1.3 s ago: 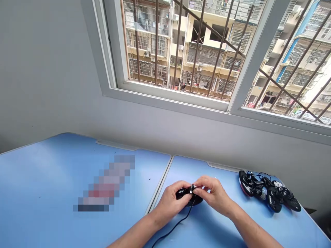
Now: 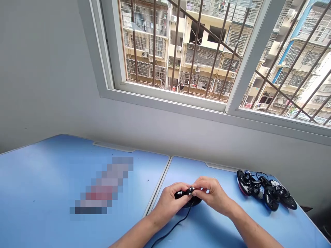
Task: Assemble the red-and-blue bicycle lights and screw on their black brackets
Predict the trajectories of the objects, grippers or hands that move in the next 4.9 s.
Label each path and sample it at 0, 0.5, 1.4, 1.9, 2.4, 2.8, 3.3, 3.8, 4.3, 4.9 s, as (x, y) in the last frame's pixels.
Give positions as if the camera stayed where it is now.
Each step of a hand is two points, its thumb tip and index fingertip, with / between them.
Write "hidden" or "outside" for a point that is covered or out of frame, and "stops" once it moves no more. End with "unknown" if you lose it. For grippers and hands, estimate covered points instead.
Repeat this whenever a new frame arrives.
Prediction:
black-handled screwdriver: hidden (226, 198) (222, 190) (201, 187) (196, 190) (194, 192) (197, 185) (192, 183) (192, 184) (196, 185)
right hand: (192, 191)/(187, 193) (210, 182)/(206, 180) (231, 186)/(230, 179) (210, 188)/(203, 187) (207, 188)/(199, 190) (207, 192)/(197, 195) (201, 185)/(199, 183) (200, 186)/(191, 174) (200, 183)/(193, 177) (204, 184)/(195, 180)

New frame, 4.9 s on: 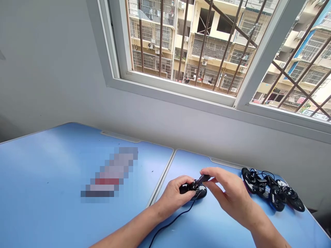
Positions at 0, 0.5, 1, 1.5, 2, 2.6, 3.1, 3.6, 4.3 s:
black-handled screwdriver: (202, 180) (203, 179) (205, 176) (203, 176) (204, 176) (203, 177) (206, 171) (204, 177) (206, 180)
right hand: (210, 179)/(201, 174) (209, 179)/(205, 175) (208, 173)/(208, 180) (205, 178)/(202, 176) (209, 177)/(200, 172) (209, 176)/(198, 171) (201, 170)/(205, 169) (212, 177)/(199, 166) (205, 181)/(203, 178)

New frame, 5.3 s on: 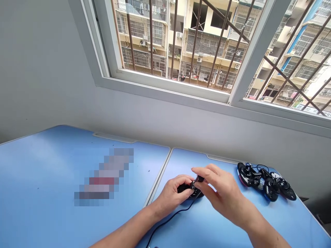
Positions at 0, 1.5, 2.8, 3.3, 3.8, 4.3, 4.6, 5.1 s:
black-handled screwdriver: (199, 180) (200, 183) (203, 186) (201, 183) (202, 186) (199, 184) (198, 182) (203, 192)
right hand: (201, 181)/(193, 172) (204, 183)/(193, 182) (201, 189)/(193, 188) (197, 183)/(190, 173) (204, 191)/(192, 182) (198, 186)/(194, 190) (195, 184)/(194, 187) (201, 198)/(192, 196)

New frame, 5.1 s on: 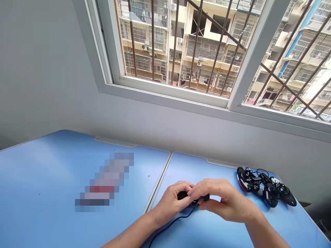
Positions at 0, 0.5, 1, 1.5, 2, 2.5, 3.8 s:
black oval bicycle light with wired switch: (190, 198) (189, 196) (183, 200) (189, 194) (192, 197) (192, 197) (189, 197)
black-handled screwdriver: (202, 198) (201, 195) (194, 195) (199, 187) (200, 191) (198, 189) (198, 193)
right hand: (200, 205)/(191, 203) (199, 197)/(192, 198) (193, 194)/(188, 198) (196, 192)/(189, 187) (199, 192)/(193, 194) (200, 190)/(196, 190) (200, 195)/(195, 196)

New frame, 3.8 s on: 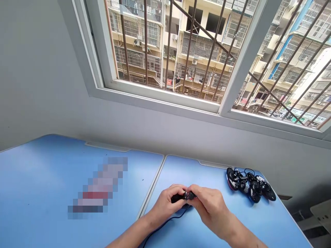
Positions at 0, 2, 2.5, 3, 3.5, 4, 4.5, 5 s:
black oval bicycle light with wired switch: (182, 199) (193, 185) (237, 180) (211, 179) (222, 185) (223, 189) (224, 193) (226, 192)
black-handled screwdriver: (189, 196) (244, 218) (248, 220) stops
left hand: (184, 200)/(183, 201) (195, 191)/(195, 182) (237, 190)/(238, 176) (215, 185)/(213, 172) (225, 192)/(223, 183) (220, 196)/(223, 183) (219, 197)/(222, 187) (220, 197)/(224, 188)
right hand: (191, 198)/(186, 199) (254, 229)/(250, 222) (205, 234)/(210, 205) (212, 218)/(212, 211) (247, 196)/(242, 196) (253, 207)/(248, 196) (253, 214)/(246, 203) (251, 217)/(247, 199)

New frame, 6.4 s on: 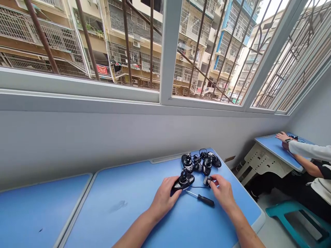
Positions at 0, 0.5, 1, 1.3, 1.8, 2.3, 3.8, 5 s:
black oval bicycle light with wired switch: (183, 182) (180, 181) (181, 182) (181, 182) (181, 182) (180, 182) (177, 189) (179, 192)
black-handled screwdriver: (201, 198) (201, 198) (201, 198) (202, 199) (215, 204) (232, 195) (201, 173) (199, 177)
left hand: (179, 189)/(182, 179) (175, 189)/(178, 176) (175, 190)/(179, 176) (175, 189)/(179, 177) (175, 191)/(179, 175) (174, 194)/(179, 173) (182, 197)/(180, 182) (178, 201)/(182, 183)
right hand: (211, 181)/(208, 181) (210, 185)/(208, 178) (214, 193)/(213, 193) (209, 205)/(208, 203) (221, 206)/(220, 207) (238, 192)/(237, 189) (209, 177)/(207, 168) (206, 180)/(205, 169)

